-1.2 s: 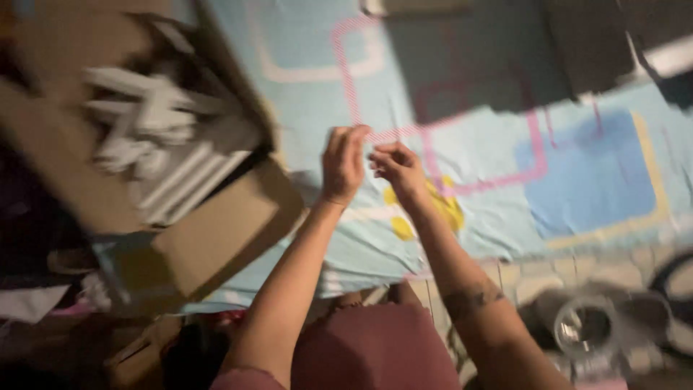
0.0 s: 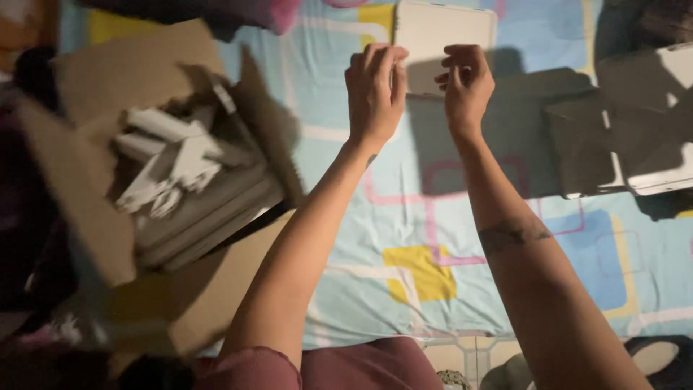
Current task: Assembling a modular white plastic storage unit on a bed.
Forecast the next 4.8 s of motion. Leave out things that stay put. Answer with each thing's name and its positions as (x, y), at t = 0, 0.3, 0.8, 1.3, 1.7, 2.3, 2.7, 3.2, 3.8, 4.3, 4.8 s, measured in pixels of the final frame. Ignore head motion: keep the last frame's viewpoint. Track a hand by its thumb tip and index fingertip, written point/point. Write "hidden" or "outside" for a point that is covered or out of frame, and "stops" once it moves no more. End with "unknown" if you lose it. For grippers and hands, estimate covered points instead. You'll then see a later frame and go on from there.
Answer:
white square plastic panel: (439, 46) (439, 46) outside outside (208, 35) (215, 123) (229, 103) (249, 69) (195, 45) (156, 46) outside
open cardboard box of plastic parts: (173, 190) (173, 190) (173, 190) (173, 190) (173, 190) (173, 190) (173, 190) (173, 190) (170, 69) (123, 104) outside
left hand: (401, 65)/(403, 53) (415, 68)/(414, 50) (421, 49)/(383, 27) (366, 7)/(351, 26) (156, 109)/(129, 96) (207, 124)/(155, 99) (179, 117)/(127, 88) (221, 100)/(210, 98) (217, 96)/(177, 125) (182, 106)/(186, 112) outside
right hand: (455, 59)/(448, 48) (489, 58)/(485, 48) (501, 52)/(522, 45) (474, 86)/(479, 70) (333, 96)/(332, 87) (306, 138)/(305, 99) (301, 94)/(314, 87) (301, 62)/(300, 51) (313, 78)/(314, 79) (276, 71)/(286, 72) (144, 152)/(129, 128)

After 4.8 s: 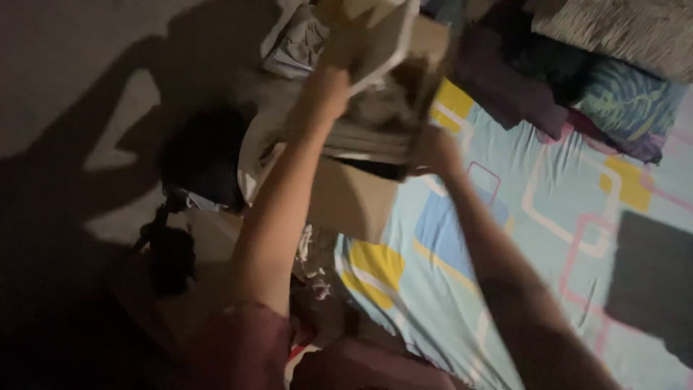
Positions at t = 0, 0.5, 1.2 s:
white square plastic panel: (377, 49) (372, 73) (326, 85)
open cardboard box of plastic parts: (374, 114) (346, 108) (323, 118)
left hand: (342, 86)/(340, 87) (349, 84)/(345, 82) (557, 199)/(545, 196)
right hand: (417, 171)/(421, 151) (364, 125)/(390, 115) (557, 233)/(552, 222)

